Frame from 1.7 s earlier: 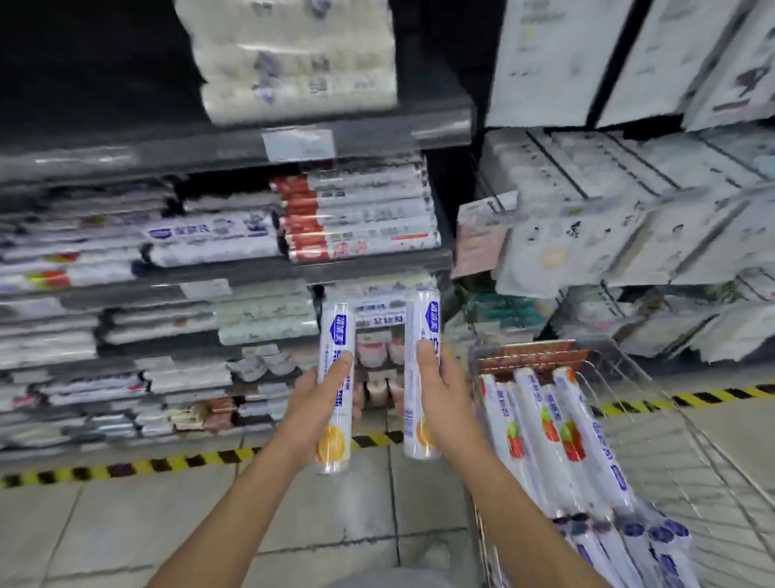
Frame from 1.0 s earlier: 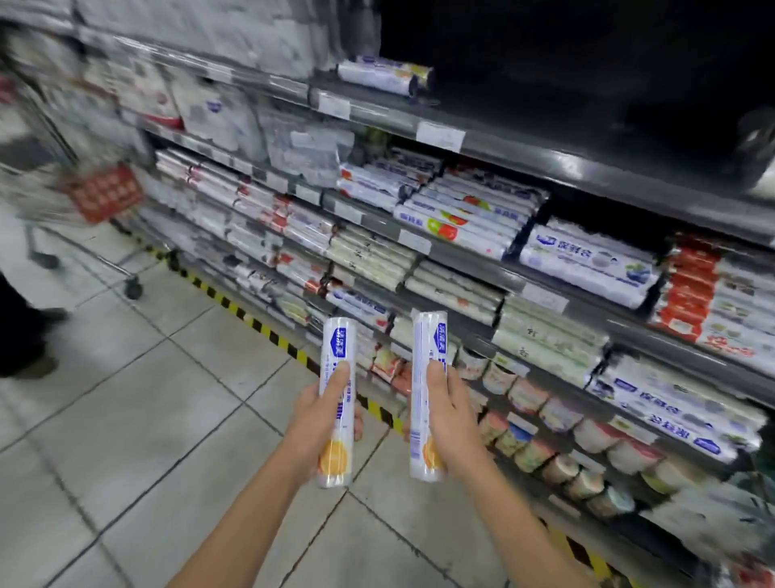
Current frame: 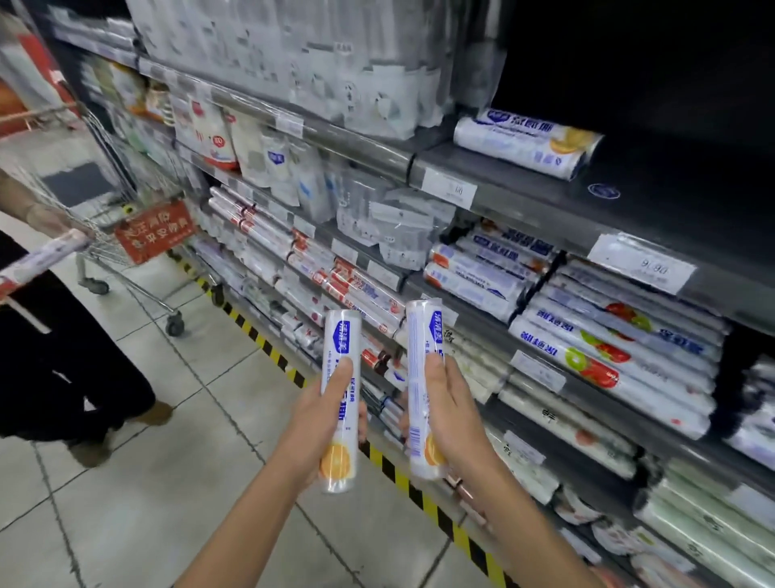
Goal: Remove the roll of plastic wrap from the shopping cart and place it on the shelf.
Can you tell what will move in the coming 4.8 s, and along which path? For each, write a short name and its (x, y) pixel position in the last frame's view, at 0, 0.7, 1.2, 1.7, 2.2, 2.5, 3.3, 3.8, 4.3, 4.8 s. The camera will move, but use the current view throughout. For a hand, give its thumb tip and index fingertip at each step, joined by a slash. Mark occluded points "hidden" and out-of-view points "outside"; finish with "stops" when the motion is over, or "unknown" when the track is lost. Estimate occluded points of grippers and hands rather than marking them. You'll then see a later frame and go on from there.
short plastic wrap roll with orange print: (425, 388) (392, 174) (457, 107) (468, 120) (438, 76) (438, 76) (438, 76) (438, 76) (438, 76) hidden
short plastic wrap roll with orange print: (340, 400) (394, 276) (404, 254) (406, 246) (416, 227) (437, 186) (512, 178) (517, 164) (534, 161) (534, 161)
left hand: (350, 359)/(359, 384) (393, 222)/(398, 253) (401, 196)/(410, 229) (399, 190)/(411, 218) (392, 175)/(428, 192) (414, 162)/(438, 175) (437, 180)/(431, 159) (421, 176)/(424, 148) (397, 313)/(405, 314) (398, 464)/(404, 469)
right hand: (429, 347)/(426, 345) (449, 206)/(450, 213) (474, 142)/(494, 116) (484, 147)/(498, 131) (389, 199)/(407, 181) (413, 172)/(428, 149) (490, 158)/(503, 129) (499, 152)/(502, 151) (457, 330)/(459, 330) (420, 544)/(421, 547)

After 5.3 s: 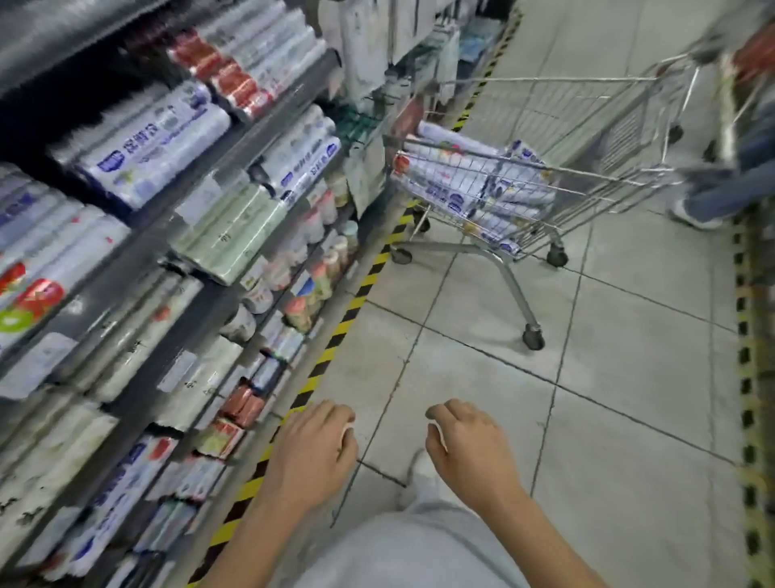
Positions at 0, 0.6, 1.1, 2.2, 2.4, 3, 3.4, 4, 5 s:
long plastic wrap roll with kiwi and tomato print: (446, 158) (446, 158) (446, 158) (446, 158) (444, 157) (444, 122) (431, 118) (428, 118) (430, 63)
long plastic wrap roll with tomato print at one end: (460, 142) (460, 142) (460, 142) (460, 142) (460, 142) (460, 142) (460, 141) (455, 139) (468, 60)
left hand: (345, 431)/(348, 431) (397, 316)/(399, 318) (406, 157)/(405, 161) (436, 144)/(434, 148) (434, 146)/(432, 150) (446, 111)/(442, 127) (435, 102)/(435, 119) (432, 100)/(433, 122) (431, 27)/(434, 61)
right hand: (437, 433)/(434, 429) (473, 267)/(473, 270) (453, 192)/(454, 187) (454, 153)/(456, 150) (453, 161)/(454, 159) (446, 120)/(450, 127) (460, 130)/(467, 129) (450, 126)/(460, 128) (470, 15)/(458, 46)

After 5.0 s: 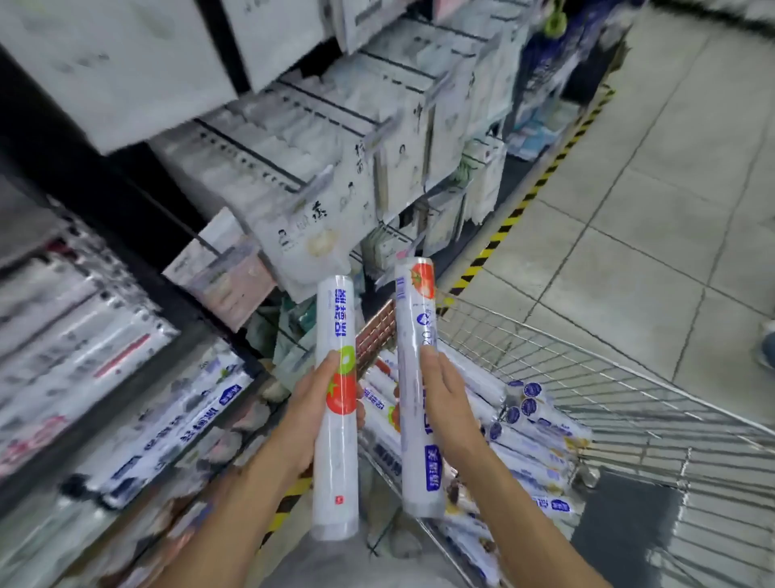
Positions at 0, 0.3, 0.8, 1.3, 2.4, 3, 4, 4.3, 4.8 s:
long plastic wrap roll with kiwi and tomato print: (337, 405) (258, 492) outside hidden hidden hidden hidden hidden hidden
long plastic wrap roll with tomato print at one end: (419, 387) (350, 428) outside hidden hidden hidden hidden hidden hidden
left hand: (344, 351)/(356, 381) (232, 441)/(275, 449) unknown
right hand: (420, 346)/(405, 362) (332, 396)/(321, 383) outside unknown

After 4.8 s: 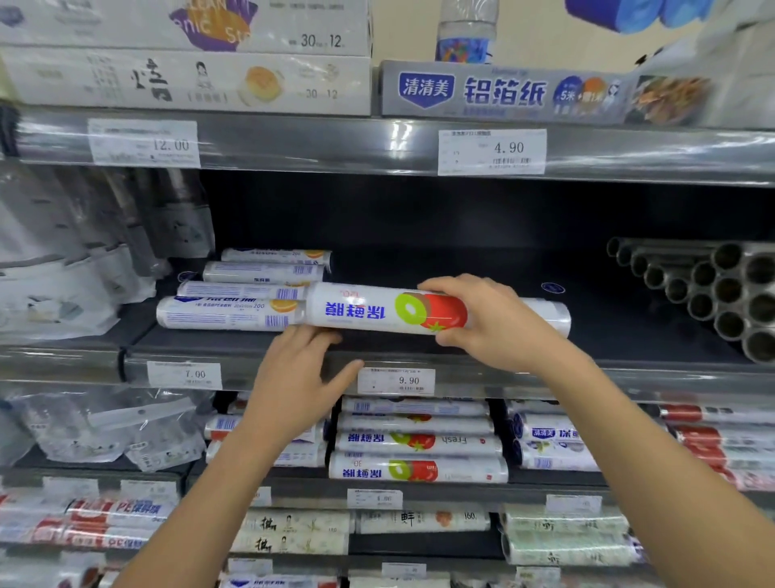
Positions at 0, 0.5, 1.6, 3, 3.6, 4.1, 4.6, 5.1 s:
long plastic wrap roll with kiwi and tomato print: (436, 312) (442, 327) (427, 277) hidden hidden hidden hidden hidden
left hand: (359, 363)/(338, 344) (349, 366)/(314, 346) (388, 540)/(394, 529) outside outside outside outside outside
right hand: (435, 335)/(420, 283) (439, 342)/(425, 299) (480, 552)/(480, 544) outside outside outside outside outside

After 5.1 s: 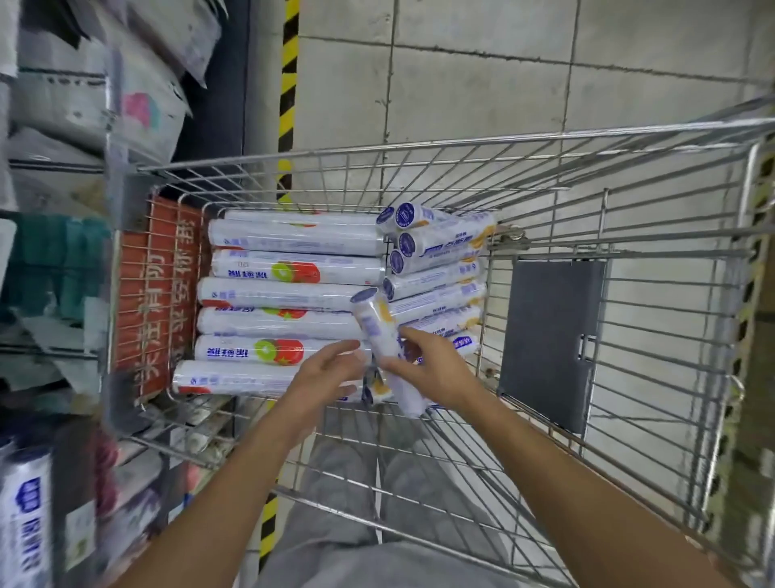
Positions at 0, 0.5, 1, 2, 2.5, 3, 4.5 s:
short plastic wrap roll with orange print: (389, 352) (334, 343) (302, 324) (232, 433) outside outside hidden
short plastic wrap roll with orange print: (448, 236) (448, 236) (439, 248) (399, 444) outside hidden hidden
left hand: (362, 356)/(363, 345) (328, 308)/(351, 316) (298, 289)/(317, 303) (204, 441)/(224, 384) outside unknown
right hand: (380, 362)/(388, 345) (448, 230)/(444, 248) (424, 236)/(427, 243) (380, 417)/(363, 399) outside unknown

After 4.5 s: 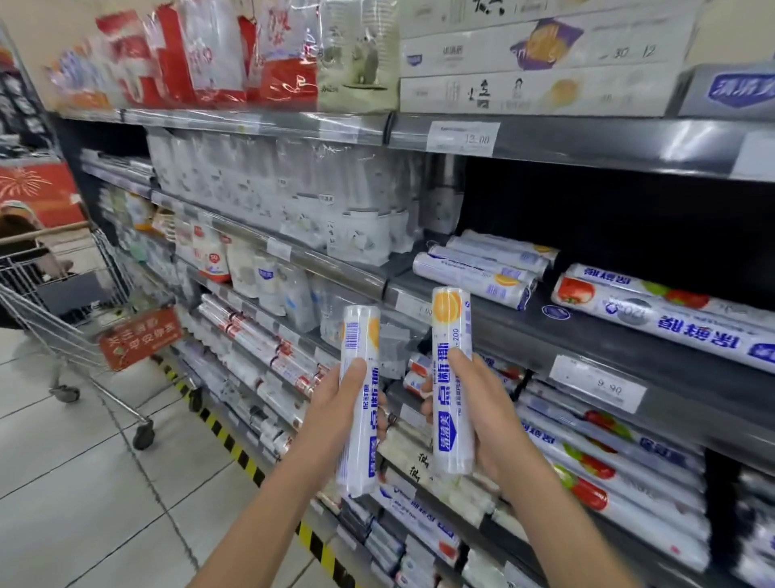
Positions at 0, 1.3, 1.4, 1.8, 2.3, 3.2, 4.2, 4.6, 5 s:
short plastic wrap roll with orange print: (360, 400) (378, 295) (380, 294) (386, 293) (414, 270) (465, 292) (469, 291) (469, 291) hidden
short plastic wrap roll with orange print: (452, 379) (467, 282) (467, 280) (466, 280) (453, 261) (453, 261) (453, 261) (453, 261) hidden
left hand: (363, 358)/(377, 378) (367, 257)/(384, 272) (367, 255)/(384, 270) (369, 255)/(385, 251) (393, 263)/(410, 265) (409, 301)/(403, 277) (384, 298)/(392, 293) (378, 431)/(386, 435) outside
right hand: (446, 352)/(439, 356) (446, 280)/(460, 257) (447, 280)/(459, 257) (446, 276)/(459, 249) (389, 271)/(406, 246) (442, 285)/(450, 258) (447, 303)/(452, 306) (423, 496)/(430, 505) outside

